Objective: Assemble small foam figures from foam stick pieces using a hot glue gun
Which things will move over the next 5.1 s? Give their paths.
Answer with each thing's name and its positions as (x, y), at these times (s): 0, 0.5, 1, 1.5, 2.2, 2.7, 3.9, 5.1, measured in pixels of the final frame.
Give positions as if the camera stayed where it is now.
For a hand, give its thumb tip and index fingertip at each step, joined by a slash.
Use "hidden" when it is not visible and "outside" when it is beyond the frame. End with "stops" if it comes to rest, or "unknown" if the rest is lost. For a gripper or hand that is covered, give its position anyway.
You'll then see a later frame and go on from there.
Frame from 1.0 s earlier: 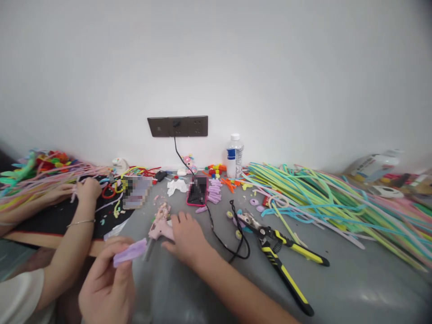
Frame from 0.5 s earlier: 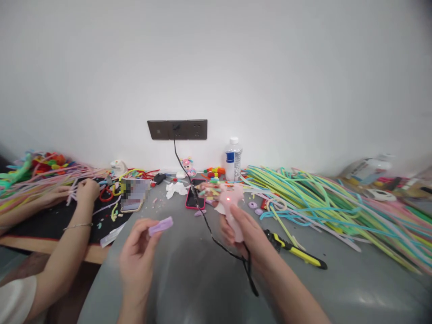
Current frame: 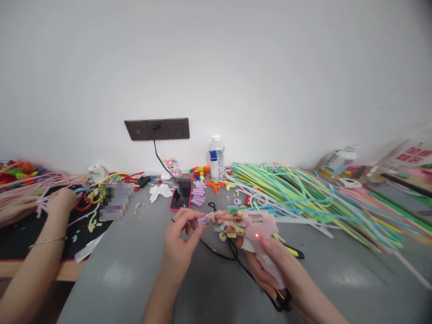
pink hot glue gun: (257, 230) (260, 233) (261, 231) (258, 234) (210, 206) (128, 237) (132, 239) (132, 239)
purple foam stick figure: (203, 221) (207, 222) (204, 222) (204, 223) (167, 243) (125, 298) (199, 231) (205, 242)
folded purple foam piece: (182, 216) (182, 216) (182, 216) (182, 216) (182, 216) (182, 216) (209, 219) (207, 238)
left hand: (204, 221)/(204, 218) (207, 224)/(208, 219) (202, 226)/(202, 222) (202, 226)/(202, 221) (167, 247)/(163, 244) (124, 305)/(119, 295) (198, 234)/(196, 228) (205, 241)/(206, 237)
right hand: (262, 236)/(244, 250) (259, 240)/(246, 259) (263, 237)/(252, 262) (258, 242)/(246, 265) (217, 207)/(210, 227) (136, 249)/(139, 232) (213, 219)/(217, 219) (210, 232)/(215, 238)

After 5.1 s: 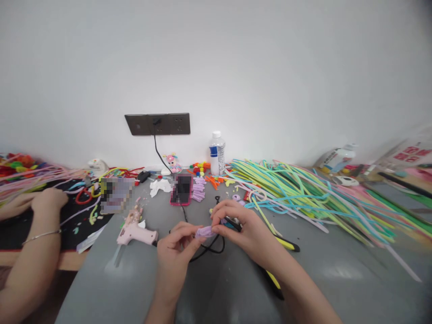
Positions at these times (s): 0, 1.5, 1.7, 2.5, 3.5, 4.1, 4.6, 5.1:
pink hot glue gun: (134, 231) (134, 231) (130, 228) (241, 198) (243, 223) (248, 222) (248, 221) (237, 224)
purple foam stick figure: (205, 234) (156, 242) (135, 246) (172, 212) (200, 216) (197, 215) (195, 215) (191, 215)
left hand: (204, 233)/(205, 230) (153, 248)/(147, 241) (135, 251)/(130, 247) (171, 216)/(166, 212) (198, 221)/(197, 218) (195, 221)/(193, 220) (192, 221)/(189, 220) (190, 220)/(185, 221)
right hand: (209, 225)/(214, 230) (158, 233)/(157, 223) (138, 242)/(141, 226) (245, 195)/(227, 200) (237, 234)/(246, 258) (243, 233)/(258, 262) (243, 231)/(260, 258) (234, 235)/(254, 267)

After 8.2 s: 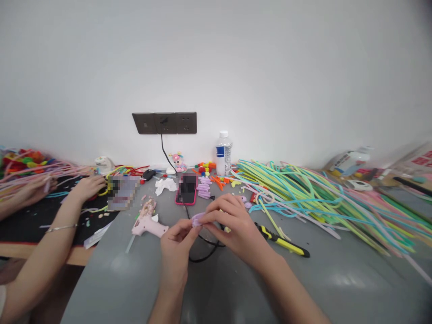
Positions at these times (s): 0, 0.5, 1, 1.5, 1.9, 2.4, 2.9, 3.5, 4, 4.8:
purple foam stick figure: (197, 221) (205, 231) (208, 239) stops
folded purple foam piece: (199, 217) (205, 225) (208, 233) hidden hidden hidden hidden hidden hidden hidden
left hand: (203, 224)/(200, 223) (203, 232)/(199, 234) (206, 240)/(202, 237) (208, 241)/(204, 236) (208, 244)/(204, 238) (208, 243)/(205, 238) (205, 243)/(200, 229) (201, 241)/(202, 237) (203, 244)/(203, 242) (203, 243)/(199, 234)
right hand: (203, 219)/(197, 222) (208, 235)/(203, 219) (212, 243)/(211, 232) (209, 243)/(206, 237) (210, 242)/(205, 242) (211, 239)/(206, 242) (214, 237)/(209, 238) (218, 236)/(213, 231) (220, 238)/(216, 239) (219, 237)/(217, 238)

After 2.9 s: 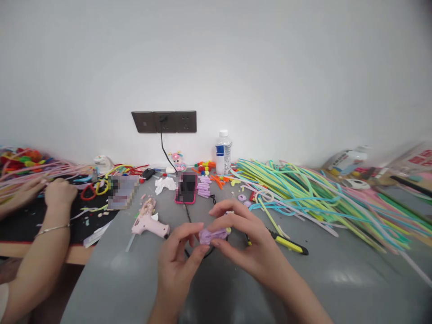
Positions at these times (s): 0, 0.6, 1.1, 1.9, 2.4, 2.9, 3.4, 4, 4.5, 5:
pink hot glue gun: (147, 222) (147, 222) (147, 222) (147, 222) (147, 222) (147, 222) (147, 222) (147, 222) (199, 182) (231, 209)
purple foam stick figure: (213, 235) (211, 234) (211, 238) (211, 236) (207, 230) (209, 233) (209, 233) (125, 228) (152, 229) (186, 225)
left hand: (205, 241)/(200, 227) (201, 239)/(202, 235) (203, 242)/(203, 240) (203, 241)/(199, 232) (208, 237)/(201, 227) (196, 236)/(197, 229) (202, 238)/(199, 229) (123, 236)/(114, 231) (146, 237)/(140, 231) (178, 232)/(181, 227)
right hand: (214, 235)/(210, 235) (218, 234)/(213, 228) (220, 236)/(216, 237) (219, 235)/(217, 236) (218, 232)/(213, 234) (221, 235)/(214, 237) (219, 233)/(216, 234) (156, 234)/(158, 216) (195, 184)/(191, 195) (240, 211)/(234, 238)

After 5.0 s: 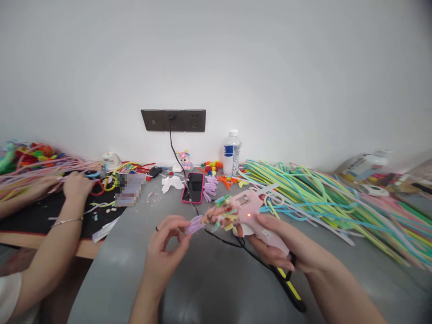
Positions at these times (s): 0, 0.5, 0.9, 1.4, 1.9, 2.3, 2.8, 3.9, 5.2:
pink hot glue gun: (248, 212) (245, 215) (252, 210) (249, 215) (250, 208) (227, 192) (154, 223) (157, 225) (157, 225)
purple foam stick figure: (195, 225) (197, 228) (199, 227) (197, 226) (194, 227) (182, 231) hidden (208, 229) (216, 238)
folded purple foam piece: hidden hidden hidden hidden hidden hidden hidden (214, 216) (216, 233)
left hand: (187, 231)/(190, 226) (191, 232)/(194, 227) (190, 234)/(192, 230) (190, 234)/(192, 230) (185, 235)/(187, 231) (173, 241)/(171, 237) unknown
right hand: (253, 214)/(246, 241) (248, 217)/(244, 241) (256, 214)/(249, 237) (253, 220)/(252, 244) (253, 211)/(251, 235) (231, 192)/(224, 215) (161, 232)/(162, 218) (221, 212)/(223, 216) (223, 235)/(215, 227)

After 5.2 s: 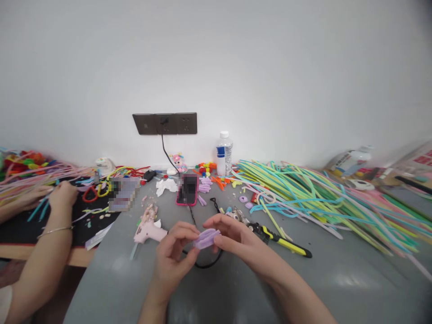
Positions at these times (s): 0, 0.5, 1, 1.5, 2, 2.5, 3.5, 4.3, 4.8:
pink hot glue gun: (149, 229) (149, 229) (149, 229) (149, 229) (149, 229) (149, 229) (149, 229) (221, 194) (227, 218)
purple foam stick figure: (207, 239) (205, 240) (206, 242) (210, 247) (211, 249) (210, 252) (132, 244) (166, 227) (190, 229)
left hand: (198, 244)/(198, 240) (196, 245)/(197, 240) (198, 248)/(199, 243) (200, 253)/(200, 241) (208, 256)/(207, 244) (204, 257)/(206, 247) (125, 250)/(124, 238) (161, 232)/(159, 224) (188, 233)/(187, 225)
right hand: (212, 236)/(206, 228) (215, 234)/(218, 234) (213, 238)/(219, 236) (212, 248)/(208, 238) (213, 253)/(209, 239) (211, 257)/(210, 246) (166, 230)/(168, 214) (230, 196)/(218, 215) (231, 220)/(230, 243)

